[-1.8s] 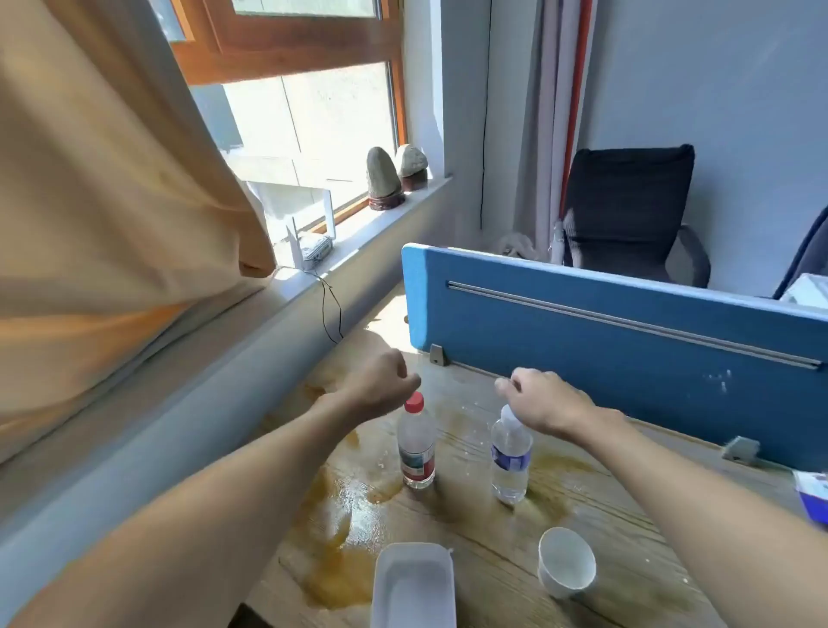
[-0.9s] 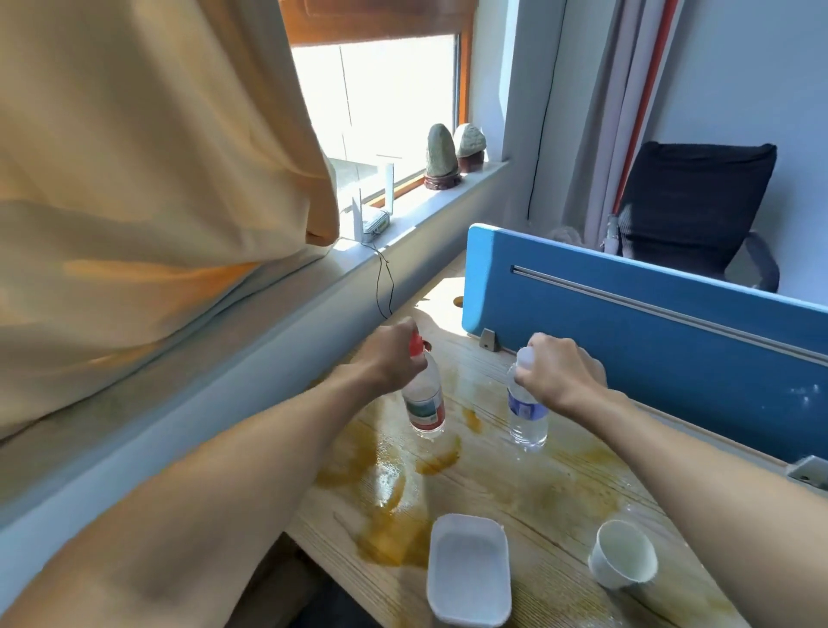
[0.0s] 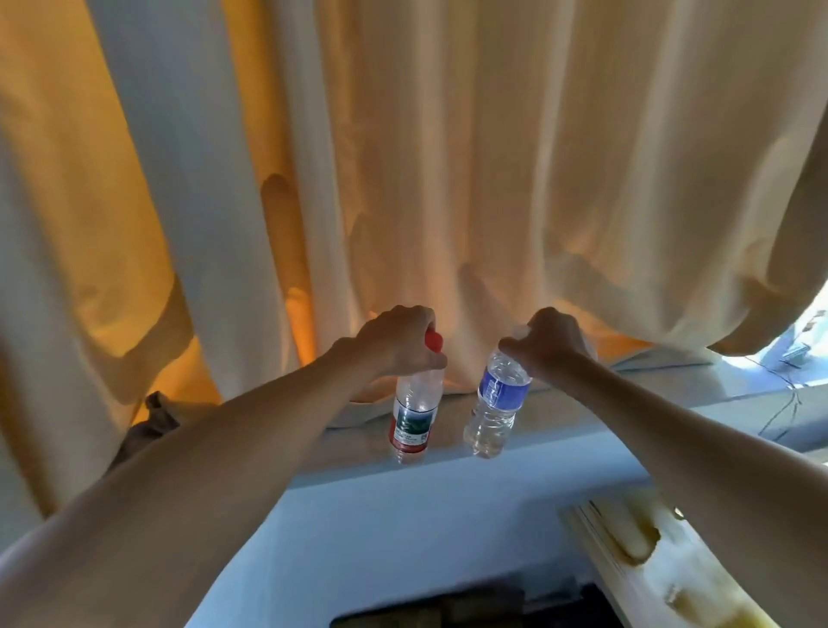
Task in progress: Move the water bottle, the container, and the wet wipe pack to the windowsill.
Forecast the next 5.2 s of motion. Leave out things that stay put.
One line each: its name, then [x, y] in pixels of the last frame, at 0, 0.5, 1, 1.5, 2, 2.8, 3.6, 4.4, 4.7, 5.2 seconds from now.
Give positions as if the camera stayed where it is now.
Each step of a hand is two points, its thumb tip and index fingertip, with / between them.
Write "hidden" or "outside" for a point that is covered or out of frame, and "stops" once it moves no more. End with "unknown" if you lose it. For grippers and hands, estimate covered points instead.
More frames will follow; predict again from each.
red-capped plastic bottle: [417, 399] [383, 399] [388, 389] stops
blue-label water bottle: [501, 395] [451, 391] [452, 383] stops
white plastic container: outside outside outside outside outside outside outside [503, 414] [492, 407] [490, 403]
white paper cup: hidden hidden hidden hidden hidden outside outside [576, 398] [567, 394] [556, 393]
left hand: [445, 363]/[430, 339] [398, 366]/[384, 343] [402, 350]/[390, 326] [399, 332]/[387, 319] [602, 447]/[599, 449] outside outside [542, 424]/[541, 414] [523, 414]/[524, 410] [519, 404]/[517, 402]
right hand: [501, 345]/[523, 350] [442, 343]/[463, 341] [442, 338]/[454, 341] [463, 360]/[471, 348] [662, 491]/[670, 499] outside outside [579, 416]/[576, 407] [567, 409]/[566, 402] [560, 411]/[560, 398]

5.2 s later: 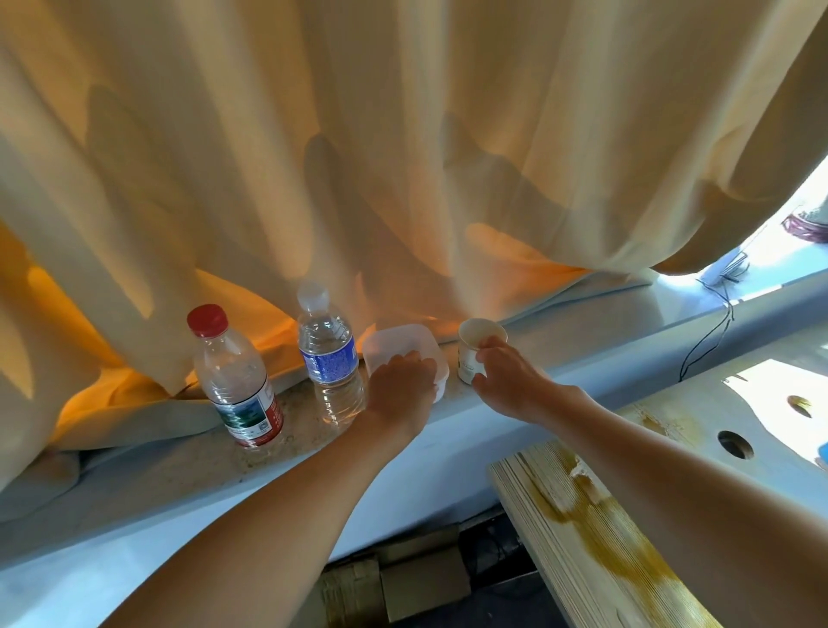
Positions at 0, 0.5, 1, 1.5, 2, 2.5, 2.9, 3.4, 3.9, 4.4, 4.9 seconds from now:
blue wet wipe pack: hidden hidden hidden hidden hidden hidden hidden hidden outside [677, 411] [611, 378]
left hand: [431, 375]/[430, 370] [450, 354]/[439, 366] [713, 384]/[675, 406] outside unknown
right hand: [481, 379]/[483, 357] [491, 380]/[486, 356] [722, 441]/[709, 419] outside unknown

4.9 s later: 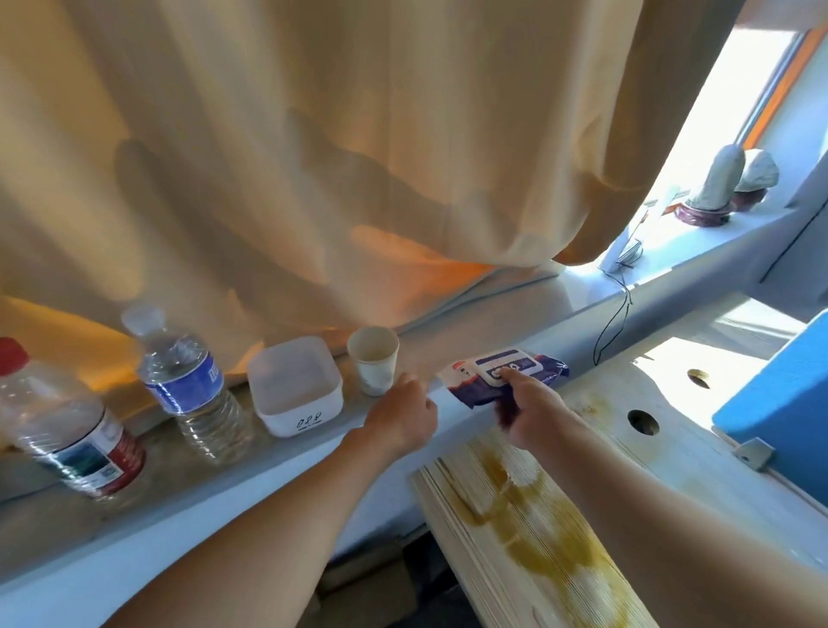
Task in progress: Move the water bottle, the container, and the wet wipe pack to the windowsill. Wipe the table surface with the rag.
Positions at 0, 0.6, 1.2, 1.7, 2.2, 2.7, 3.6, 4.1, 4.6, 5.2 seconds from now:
blue wet wipe pack: [505, 374] [451, 347] [442, 340] hidden hidden hidden hidden hidden hidden hidden
left hand: [426, 396]/[426, 408] [422, 409]/[419, 412] [431, 418]/[426, 414] outside unknown
right hand: [486, 369]/[498, 378] [464, 368]/[461, 362] [483, 400]/[481, 397] outside unknown

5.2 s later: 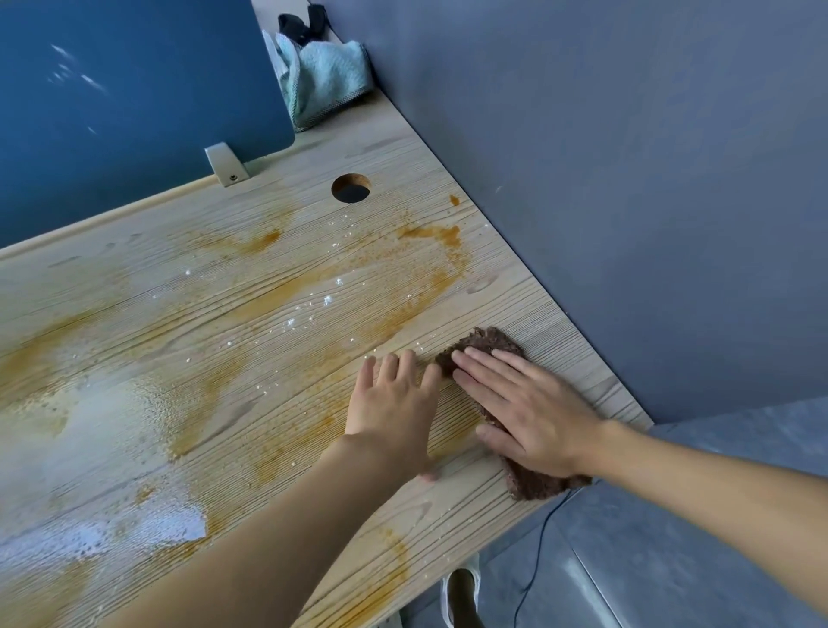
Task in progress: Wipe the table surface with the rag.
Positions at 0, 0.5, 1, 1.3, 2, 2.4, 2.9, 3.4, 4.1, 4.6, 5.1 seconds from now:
brown rag: [512, 412] [512, 387] [501, 353] [492, 361] [484, 366] [469, 333] [461, 294] [460, 266] [449, 299] [439, 265] [429, 254]
left hand: [436, 459]/[432, 355] [380, 402]/[386, 302] [374, 393]/[382, 295] [375, 394]/[384, 292] [372, 385]/[384, 289] [373, 384]/[383, 290] [382, 390]/[384, 284] [344, 338]/[325, 238] [332, 329]/[319, 236] [335, 324]/[308, 227] [338, 330]/[306, 229]
right hand: [474, 427]/[457, 369] [476, 386]/[458, 337] [463, 339]/[448, 297] [445, 349]/[445, 301] [436, 355]/[420, 309] [421, 318]/[421, 272] [413, 268]/[421, 231] [412, 237]/[421, 203] [397, 278]/[387, 238] [379, 239]/[374, 203] [366, 229]/[361, 192]

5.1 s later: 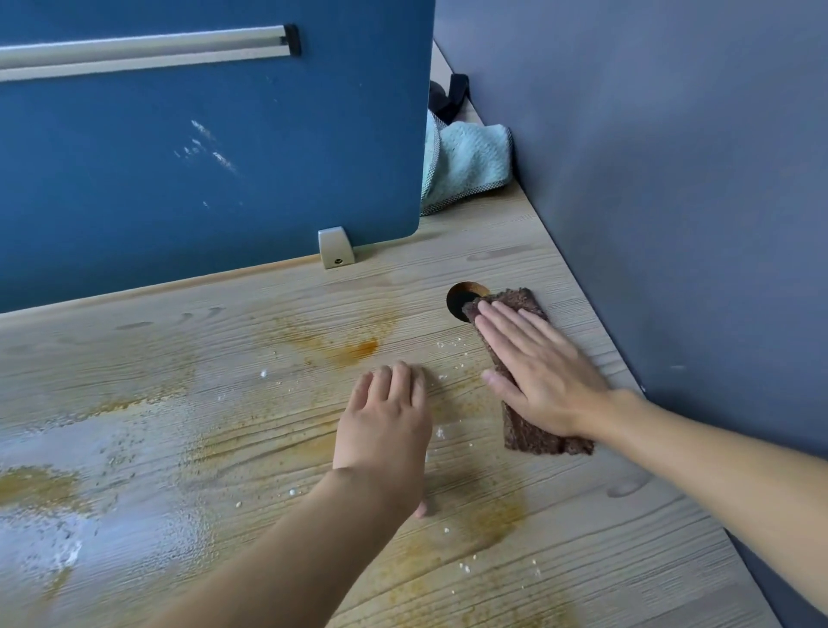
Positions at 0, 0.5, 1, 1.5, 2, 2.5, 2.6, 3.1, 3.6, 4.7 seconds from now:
brown rag: [528, 372] [518, 366] [519, 382] [508, 431] [503, 424] [517, 392] [539, 348] [509, 396] [506, 440] [534, 515]
right hand: [486, 367]/[484, 312] [475, 361]/[472, 307] [469, 371]/[471, 314] [462, 436]/[454, 375] [457, 425]/[445, 364] [472, 379]/[472, 320] [504, 317]/[525, 275] [465, 389]/[464, 330] [461, 436]/[454, 375] [485, 522]/[464, 452]

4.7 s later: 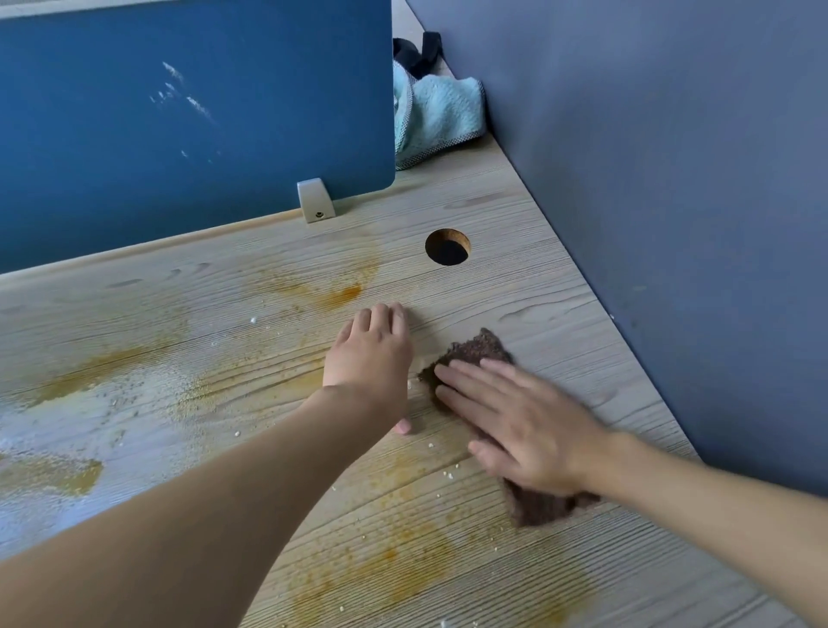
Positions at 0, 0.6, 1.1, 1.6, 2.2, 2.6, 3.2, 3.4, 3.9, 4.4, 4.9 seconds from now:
brown rag: [510, 427] [555, 387] [581, 396] [593, 419] [594, 554] [642, 532] outside outside outside outside [437, 606]
left hand: [408, 425]/[394, 297] [414, 431]/[396, 300] [404, 561]/[400, 408] [391, 568]/[393, 414] [387, 567]/[395, 421] [390, 567]/[395, 417] [400, 552]/[411, 432] outside/[534, 563] outside/[536, 552] outside/[528, 551] [463, 572]/[422, 496]
right hand: [466, 437]/[445, 378] [511, 364]/[513, 315] [544, 374]/[551, 321] [559, 396]/[565, 339] [538, 535]/[544, 457] [600, 501]/[606, 433] outside/[526, 545] [581, 592]/[552, 519] [627, 560]/[608, 494] [592, 550]/[578, 490] [561, 521]/[535, 453]

